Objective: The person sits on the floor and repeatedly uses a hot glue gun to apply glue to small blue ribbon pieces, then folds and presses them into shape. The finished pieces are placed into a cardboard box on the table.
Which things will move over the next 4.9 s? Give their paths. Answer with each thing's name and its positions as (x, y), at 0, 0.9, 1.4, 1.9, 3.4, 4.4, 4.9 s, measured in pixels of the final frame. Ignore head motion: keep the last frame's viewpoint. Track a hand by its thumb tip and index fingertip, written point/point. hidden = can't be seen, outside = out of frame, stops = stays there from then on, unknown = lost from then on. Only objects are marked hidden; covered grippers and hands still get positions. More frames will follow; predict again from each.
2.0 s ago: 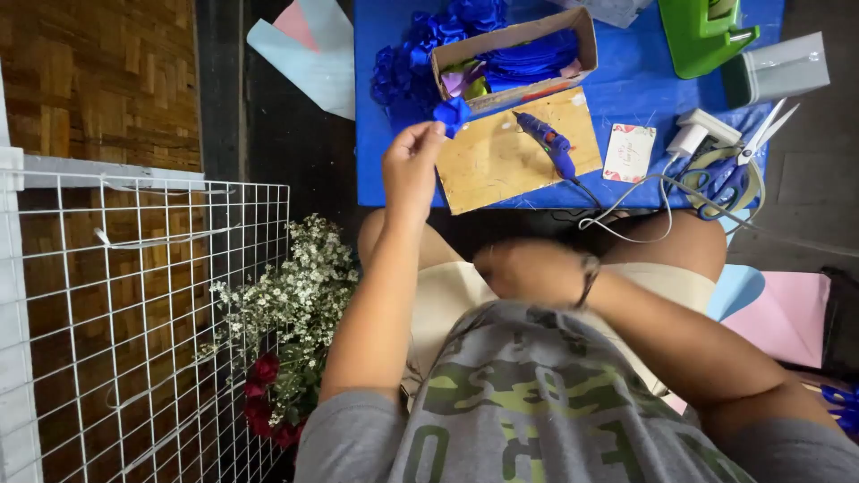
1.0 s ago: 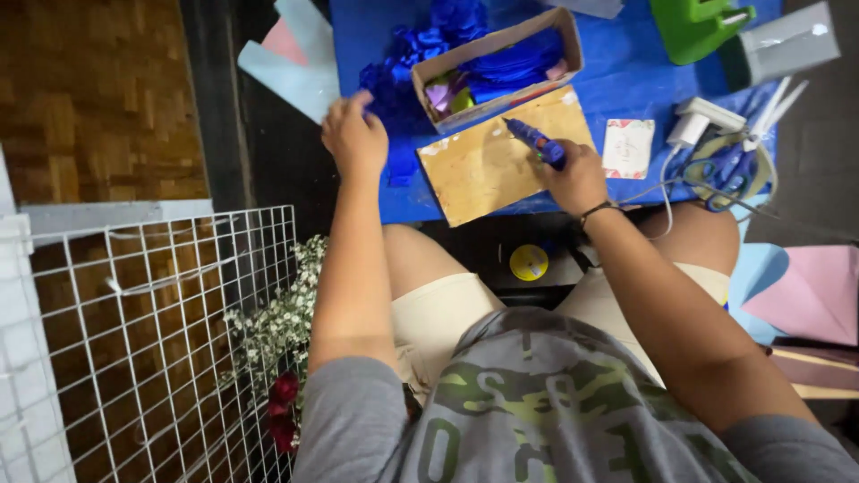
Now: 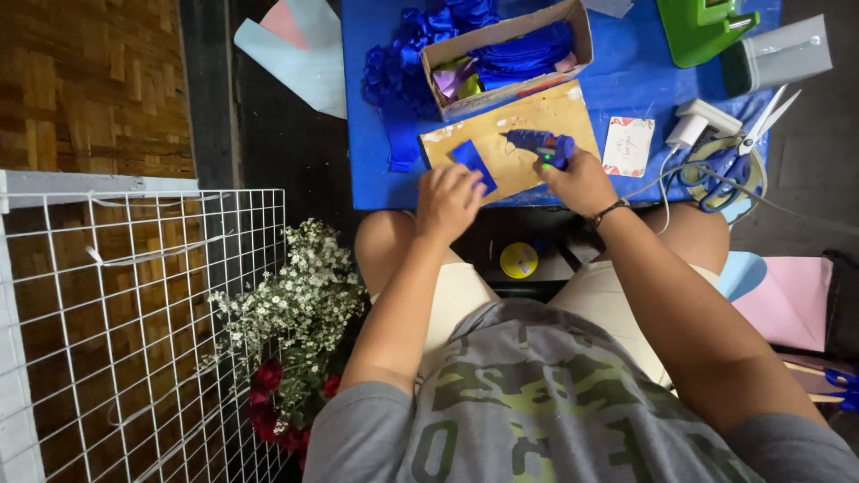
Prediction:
blue hot glue gun: (542, 144) (504, 151) (510, 163) (516, 183) (532, 138) stops
blue ribbon piece: (472, 166) (472, 169) (473, 169) (474, 170) (475, 183) stops
left hand: (482, 185)/(481, 176) (476, 186)/(465, 153) (477, 185)/(465, 152) (475, 186)/(465, 151) (476, 164)/(478, 154) (465, 187)/(475, 179) (465, 188)/(484, 182)
right hand: (540, 171)/(547, 173) (500, 170)/(525, 165) (506, 184)/(532, 180) (517, 201)/(541, 194) (495, 173)/(493, 164) (499, 182)/(492, 181) (507, 187)/(497, 186)

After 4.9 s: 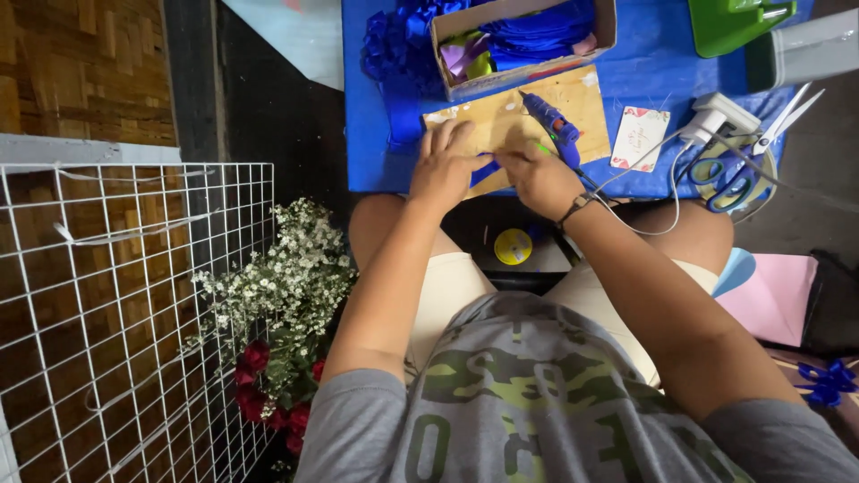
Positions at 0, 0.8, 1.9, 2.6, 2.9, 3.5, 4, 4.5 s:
blue ribbon piece: (485, 169) (501, 163) (510, 138) (517, 131) (510, 130) (524, 136) (534, 134) (527, 142)
left hand: (469, 169)/(490, 163) (488, 157)/(486, 154) (506, 151)/(497, 114) (515, 151)/(496, 109) (510, 147)/(483, 98) (521, 153)/(496, 93) (527, 160)/(508, 96) (522, 165)/(509, 108)
right hand: (515, 169)/(504, 167) (528, 172)/(524, 153) (531, 158)/(544, 146) (538, 150)/(541, 160) (557, 147)/(559, 128) (541, 156)/(548, 157) (545, 148)/(549, 145) (551, 140)/(547, 128)

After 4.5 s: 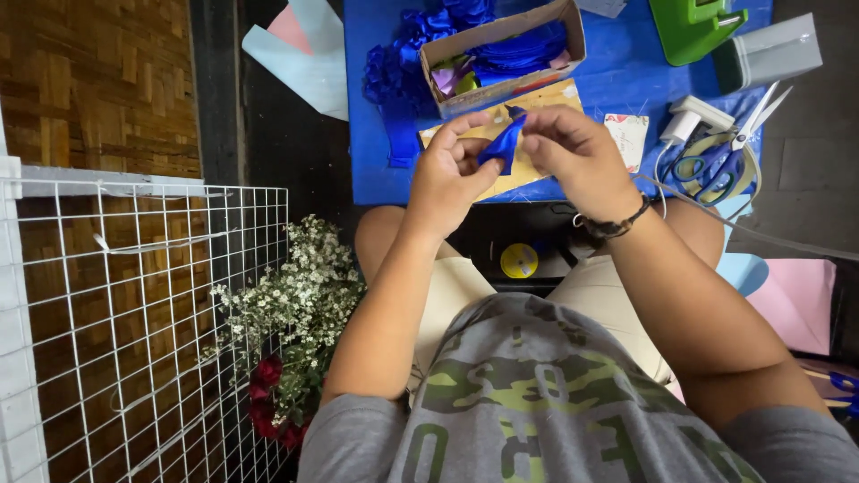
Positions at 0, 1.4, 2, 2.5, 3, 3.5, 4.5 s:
blue ribbon piece: (505, 144) (513, 150) (518, 149) (522, 156) (525, 173) (525, 174) (503, 139)
left hand: (502, 164)/(487, 116) (511, 170)/(498, 132) (512, 159)/(511, 159) (520, 165)/(514, 162) (522, 164)/(518, 167) (520, 163)/(518, 167) (489, 145)/(490, 158)
right hand: (525, 140)/(520, 130) (532, 154)/(530, 149) (528, 154)/(530, 164) (532, 160)/(538, 168) (534, 152)/(538, 166) (538, 153)/(544, 171) (573, 116)/(556, 115)

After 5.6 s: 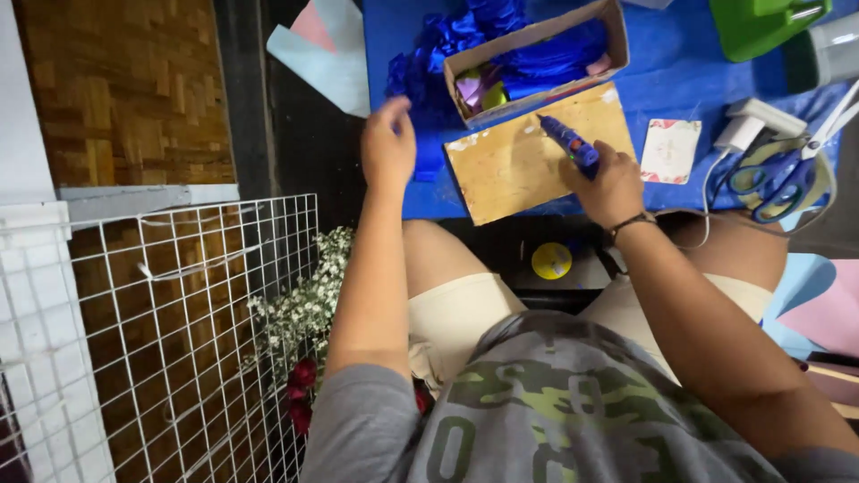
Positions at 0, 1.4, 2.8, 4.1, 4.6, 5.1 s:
blue hot glue gun: (572, 145) (548, 171) (548, 178) (564, 148) (552, 162) (552, 162)
blue ribbon piece: hidden (505, 178) (504, 179) (507, 181) (486, 210) (501, 202)
left hand: (403, 111)/(408, 101) (507, 197)/(494, 161) (509, 196)/(497, 159) (489, 167)/(486, 167) (494, 185)/(499, 176) (499, 185)/(504, 181)
right hand: (564, 169)/(595, 145) (545, 190)/(562, 187) (543, 196)/(571, 195) (564, 188)/(589, 134) (566, 169)/(560, 164) (528, 191)/(525, 181)

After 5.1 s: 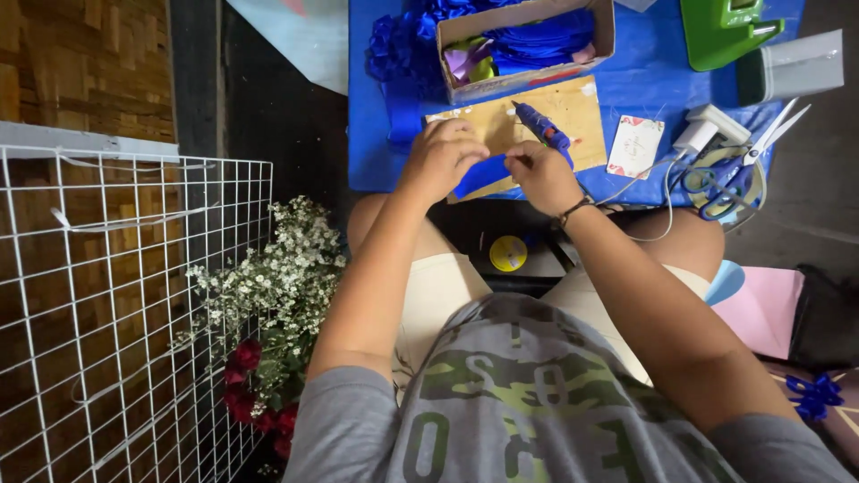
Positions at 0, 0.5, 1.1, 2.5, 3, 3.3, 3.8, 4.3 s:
blue ribbon piece: (482, 174) (481, 177) (481, 178) (496, 163) (506, 152) (515, 150) (514, 145) (520, 132)
left hand: (482, 156)/(487, 153) (472, 173)/(485, 169) (470, 172)/(484, 167) (492, 155)/(490, 141) (503, 160)/(492, 122) (512, 162)/(505, 116) (513, 162)/(509, 116) (532, 160)/(503, 98)
right hand: (508, 166)/(505, 157) (504, 174)/(502, 175) (505, 181)/(502, 179) (533, 202)/(532, 184) (537, 177)/(539, 171) (543, 167)/(554, 159) (543, 158)/(544, 152) (547, 157)/(546, 161)

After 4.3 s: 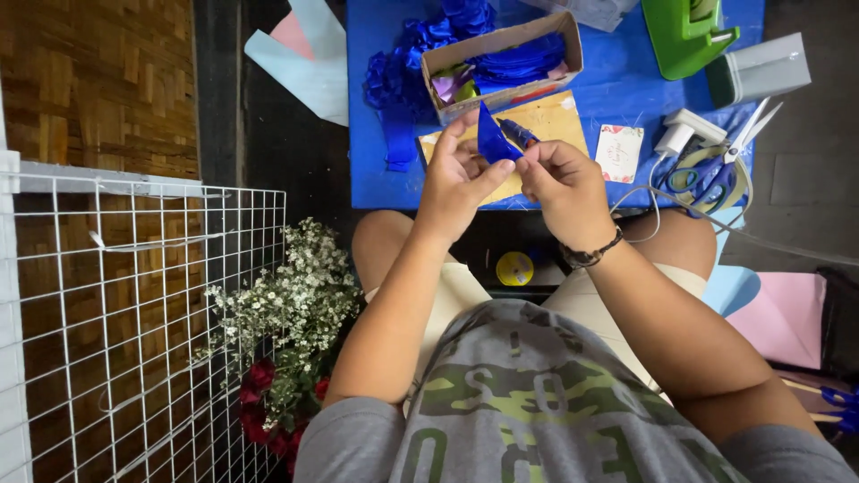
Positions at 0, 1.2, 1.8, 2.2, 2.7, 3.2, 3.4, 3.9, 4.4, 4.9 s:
blue ribbon piece: (494, 141) (521, 144) (523, 157) (518, 164) (508, 164) (507, 172) (512, 170) (518, 161) (522, 165) (526, 184)
left hand: (507, 165)/(477, 113) (522, 171)/(501, 117) (514, 181)/(510, 133) (516, 183)/(508, 138) (514, 182)/(502, 134) (509, 189)/(501, 134) (511, 191)/(499, 134) (505, 172)/(487, 133) (515, 173)/(488, 129) (509, 175)/(496, 144)
right hand: (521, 162)/(520, 166) (532, 162)/(536, 162) (544, 152)/(540, 125) (545, 153)/(550, 142) (537, 168)/(526, 161) (547, 164)/(539, 138) (535, 176)/(538, 173) (533, 165)/(531, 178) (531, 163)/(531, 175) (534, 159)/(539, 173)

